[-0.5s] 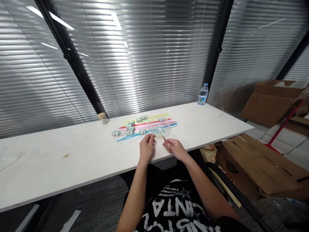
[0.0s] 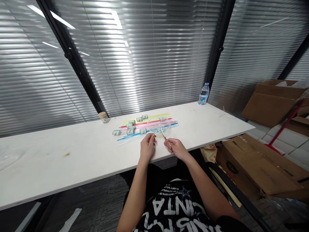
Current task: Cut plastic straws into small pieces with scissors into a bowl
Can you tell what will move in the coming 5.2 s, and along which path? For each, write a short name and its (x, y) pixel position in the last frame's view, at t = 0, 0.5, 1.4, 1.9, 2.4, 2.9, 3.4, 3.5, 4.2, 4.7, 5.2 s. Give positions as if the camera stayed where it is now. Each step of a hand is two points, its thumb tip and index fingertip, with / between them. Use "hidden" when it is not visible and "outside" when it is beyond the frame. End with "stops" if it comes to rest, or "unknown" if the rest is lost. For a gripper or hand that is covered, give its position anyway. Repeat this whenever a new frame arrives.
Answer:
left hand: (154, 135)/(156, 138) (155, 135)/(157, 138) (152, 137)/(154, 140) (152, 137)/(154, 139) (153, 136)/(155, 138) (156, 134)/(156, 134) (155, 134)/(156, 133) (155, 134)/(156, 132) (155, 133)/(156, 132) (155, 134)/(157, 132) (156, 134)/(158, 133)

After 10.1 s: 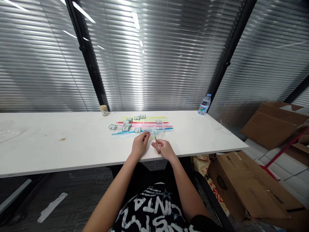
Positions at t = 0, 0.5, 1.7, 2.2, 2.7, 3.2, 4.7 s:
small metal scissors: (157, 141) (156, 142) (156, 141) (156, 142) (162, 137) (163, 137) (175, 116)
left hand: (149, 135)/(151, 134) (150, 136)/(152, 136) (150, 136)/(151, 133) (151, 136)/(152, 135) (146, 135)/(146, 136) (154, 125)/(153, 128) (151, 122)/(153, 123)
right hand: (151, 143)/(158, 149) (151, 145)/(157, 150) (151, 144)/(157, 149) (151, 144)/(157, 150) (159, 136)/(160, 144) (159, 136)/(160, 144) (171, 118)/(172, 119)

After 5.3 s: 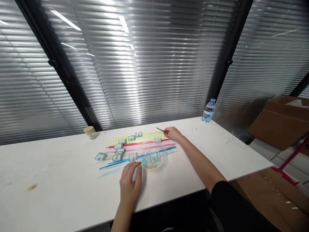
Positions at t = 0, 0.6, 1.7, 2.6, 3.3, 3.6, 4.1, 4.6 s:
small metal scissors: (164, 131) (164, 129) (165, 163) hidden (159, 173) stops
left hand: (139, 169)/(142, 165) (140, 169)/(139, 161) (150, 175)/(155, 167) (143, 167)/(145, 163) (146, 167)/(147, 165) (146, 167)/(148, 163) stops
right hand: (166, 136)/(165, 135) (169, 134)/(167, 133) (166, 170)/(165, 169) unknown

